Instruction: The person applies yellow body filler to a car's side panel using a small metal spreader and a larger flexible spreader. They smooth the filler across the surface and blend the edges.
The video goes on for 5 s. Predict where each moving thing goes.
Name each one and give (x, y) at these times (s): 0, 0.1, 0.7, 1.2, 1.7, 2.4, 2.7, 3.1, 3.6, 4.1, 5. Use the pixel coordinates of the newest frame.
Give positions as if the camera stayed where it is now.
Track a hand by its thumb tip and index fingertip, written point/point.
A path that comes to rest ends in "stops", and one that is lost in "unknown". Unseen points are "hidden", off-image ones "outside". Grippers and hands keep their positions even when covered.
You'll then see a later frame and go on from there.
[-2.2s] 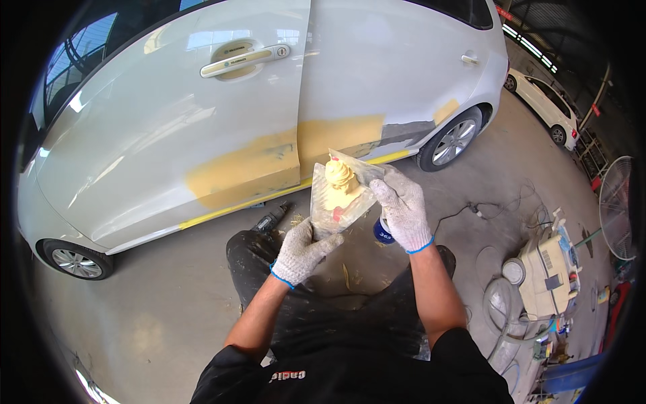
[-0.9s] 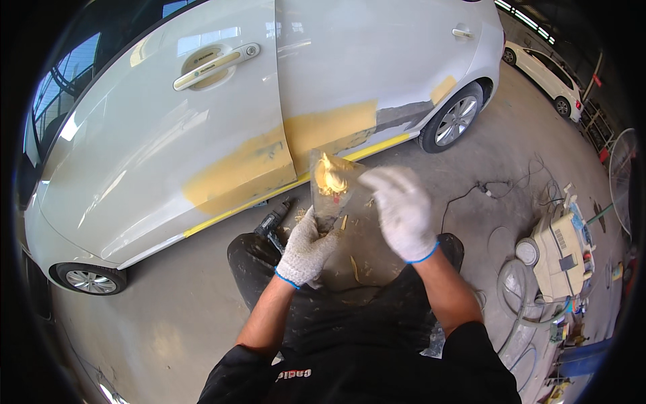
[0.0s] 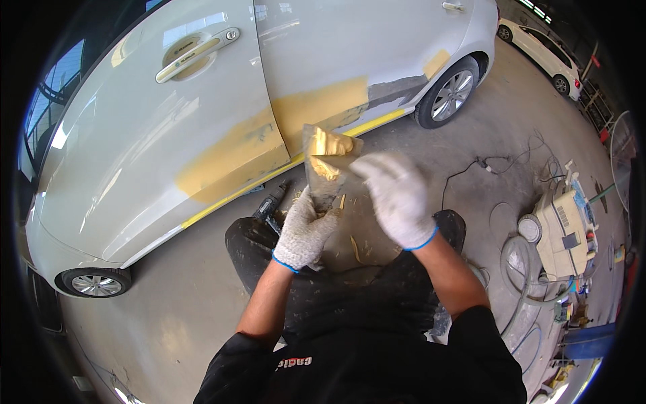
small triangular metal putty knife: (328, 162) (326, 159) (326, 166) (336, 166) (334, 164) (334, 174) (331, 167) (340, 171) (331, 169) (336, 169) (339, 168)
large rectangular flexible spreader: (341, 166) (331, 191) (357, 141) (341, 172) (342, 156) (358, 153) (334, 188) (361, 150) (343, 178) (360, 146) (363, 147)
left hand: (339, 210)/(333, 188) (339, 210)/(332, 182) (340, 220)/(333, 190) (348, 215)/(344, 187) (343, 212)/(336, 185) (344, 221)/(339, 197) (339, 215)/(338, 188) (347, 222)/(343, 195) (341, 218)/(339, 190) stops
right hand: (377, 177)/(365, 157) (359, 200)/(344, 183) (378, 146)/(371, 133) (365, 177)/(355, 164) (378, 168)/(372, 151) (381, 154)/(372, 141) (366, 183)/(356, 168) (381, 162)/(368, 149) (368, 187)/(360, 173) (377, 150)/(370, 137) (388, 149)/(380, 139)

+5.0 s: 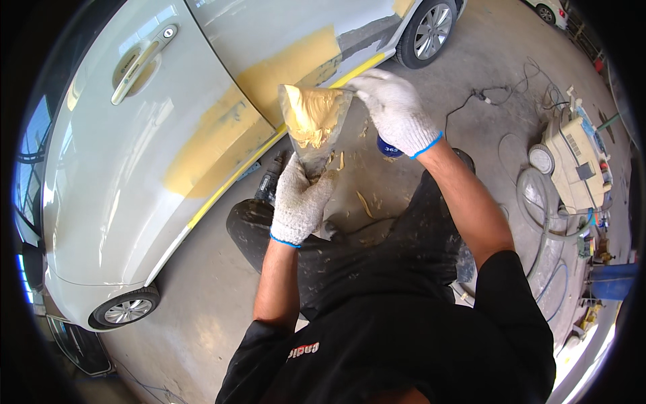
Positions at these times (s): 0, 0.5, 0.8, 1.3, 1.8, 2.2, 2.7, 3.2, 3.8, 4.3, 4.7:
small triangular metal putty knife: (314, 121) (312, 128) (306, 141) (325, 139) (302, 127) (303, 134) (287, 126) (282, 132) (293, 135) (302, 135) (317, 144)
large rectangular flexible spreader: (335, 91) (348, 139) (373, 98) (361, 107) (304, 149) (305, 118) (348, 159) (294, 154) (326, 94) (334, 140) (323, 91)
left hand: (333, 173)/(326, 145) (308, 163)/(299, 125) (325, 177)/(318, 164) (338, 182)/(332, 171) (328, 176)/(320, 160) (328, 179)/(320, 165) (313, 174)/(298, 151) (315, 179)/(303, 155) (324, 182)/(309, 156) (305, 173)/(292, 135) (328, 184)/(318, 176)
right hand: (364, 87)/(353, 78) (356, 115)/(343, 107) (387, 88)/(380, 76) (368, 107)/(355, 100) (337, 144)/(319, 134) (335, 124)/(319, 113) (356, 135)/(350, 130) (327, 147)/(310, 134) (351, 91)/(341, 82) (348, 108)/(333, 103) (347, 95)/(336, 83)

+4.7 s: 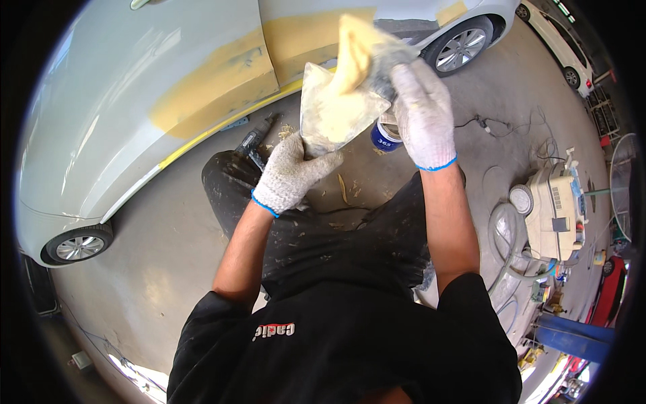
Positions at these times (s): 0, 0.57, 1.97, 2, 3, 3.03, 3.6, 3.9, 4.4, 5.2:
small triangular metal putty knife: (337, 111) (341, 124) (323, 103) (321, 101) (323, 86) (325, 90) (333, 92) (329, 84) (337, 90) (297, 103)
large rectangular flexible spreader: (371, 59) (371, 159) (370, 77) (371, 73) (327, 109) (328, 105) (369, 68) (334, 116) (363, 60) (400, 68)
left hand: (337, 156)/(326, 145) (337, 176)/(328, 167) (332, 149)/(326, 134) (332, 149)/(328, 130) (340, 139)/(333, 128) (340, 139)/(334, 128) (346, 145)/(340, 130) (342, 141)/(339, 119) (349, 148)/(345, 126) (325, 147)/(315, 133)
right hand: (396, 71)/(386, 56) (375, 104)/(360, 99) (377, 89)/(372, 76) (377, 91)/(372, 76) (361, 113)/(349, 98) (362, 115)/(349, 100) (395, 73)/(388, 55) (384, 115)/(372, 93) (389, 73)/(376, 57) (415, 68)/(409, 49)

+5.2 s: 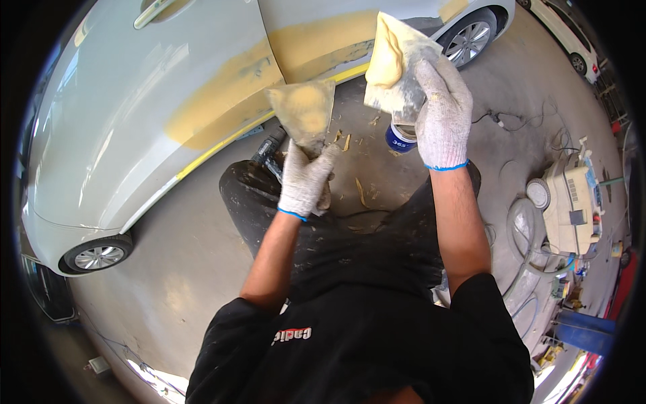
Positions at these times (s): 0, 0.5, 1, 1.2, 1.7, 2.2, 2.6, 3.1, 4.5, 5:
small triangular metal putty knife: (304, 111) (332, 104) (335, 105) (334, 103) (332, 110) (328, 111) (313, 100) (327, 104) (312, 101) (341, 114)
large rectangular flexible spreader: (400, 69) (340, 88) (341, 75) (365, 76) (364, 118) (356, 83) (325, 94) (356, 76) (372, 60) (374, 96)
left hand: (334, 154)/(323, 139) (344, 150)/(338, 130) (351, 153)/(345, 136) (350, 152)/(343, 135) (320, 146)/(315, 103) (338, 154)/(329, 144) (333, 151)/(327, 127) (343, 155)/(336, 133) (337, 158)/(327, 125) (330, 153)/(323, 114)
right hand: (414, 68)/(407, 49) (367, 110)/(355, 92) (374, 85)/(358, 67) (389, 77)/(380, 63) (381, 93)/(365, 81) (373, 89)/(364, 79) (355, 117)/(339, 98) (378, 79)/(366, 65) (397, 71)/(388, 55) (396, 78)/(382, 64)

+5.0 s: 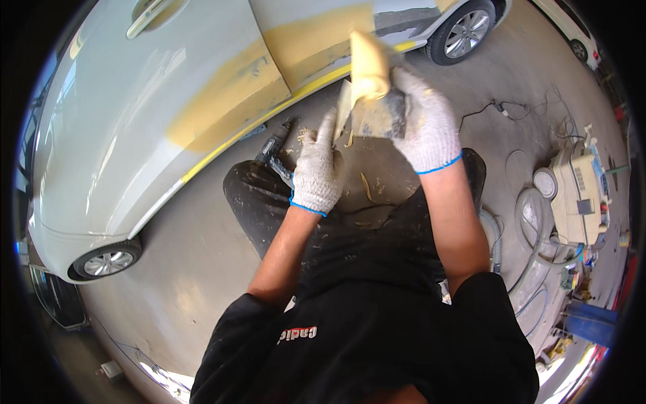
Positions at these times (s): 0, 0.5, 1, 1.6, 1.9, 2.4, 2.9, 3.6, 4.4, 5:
small triangular metal putty knife: (343, 109) (326, 107) (328, 99) (341, 98) (337, 122) (315, 103) (324, 100) (333, 97) (337, 93) (338, 110)
large rectangular flexible spreader: (376, 89) (359, 75) (323, 114) (352, 144) (380, 75) (353, 69) (324, 90) (355, 76) (361, 124) (380, 50)
left hand: (334, 149)/(325, 110) (339, 155)/(329, 134) (346, 156)/(338, 132) (317, 138)/(316, 94) (333, 157)/(329, 130) (339, 147)/(329, 126) (345, 151)/(339, 128) (352, 151)/(345, 124) (328, 127)/(322, 93) (347, 155)/(336, 142)
right hand: (398, 69)/(383, 55) (376, 80)/(368, 65) (357, 110)/(343, 92) (369, 103)/(359, 95) (409, 64)/(398, 48) (370, 85)/(354, 74) (357, 95)/(340, 82) (362, 106)/(348, 90) (378, 92)/(364, 81) (400, 57)/(389, 42)

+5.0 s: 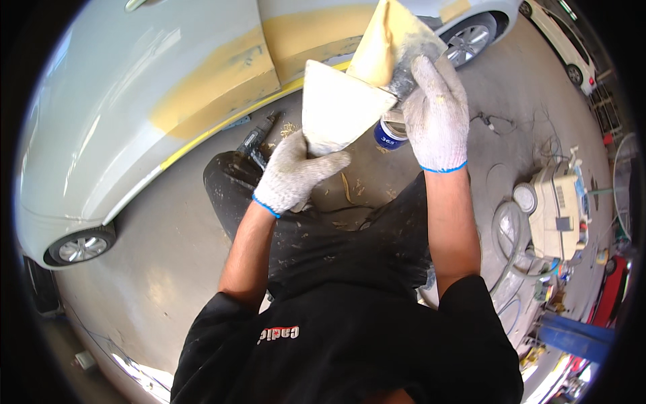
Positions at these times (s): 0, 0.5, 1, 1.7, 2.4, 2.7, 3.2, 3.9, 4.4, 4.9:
small triangular metal putty knife: (339, 107) (318, 89) (333, 91) (340, 113) (316, 86) (320, 91) (322, 100) (315, 83) (328, 103) (344, 109)
large rectangular flexible spreader: (397, 50) (329, 105) (372, 63) (382, 90) (319, 114) (324, 99) (374, 81) (388, 86) (367, 110) (407, 42)
left hand: (343, 155)/(332, 140) (332, 143)/(328, 121) (347, 154)/(339, 126) (321, 150)/(320, 113) (333, 143)/(328, 121) (335, 148)/(329, 124) (332, 158)/(325, 136) (334, 137)/(322, 118) (314, 146)/(315, 103) (354, 163)/(345, 152)
right hand: (416, 62)/(406, 45) (363, 107)/(350, 87) (380, 71)/(371, 57) (403, 77)/(387, 60) (352, 115)/(341, 99) (356, 102)/(345, 88) (390, 77)/(384, 67) (403, 86)/(395, 71) (392, 82)/(374, 69) (433, 51)/(429, 26)

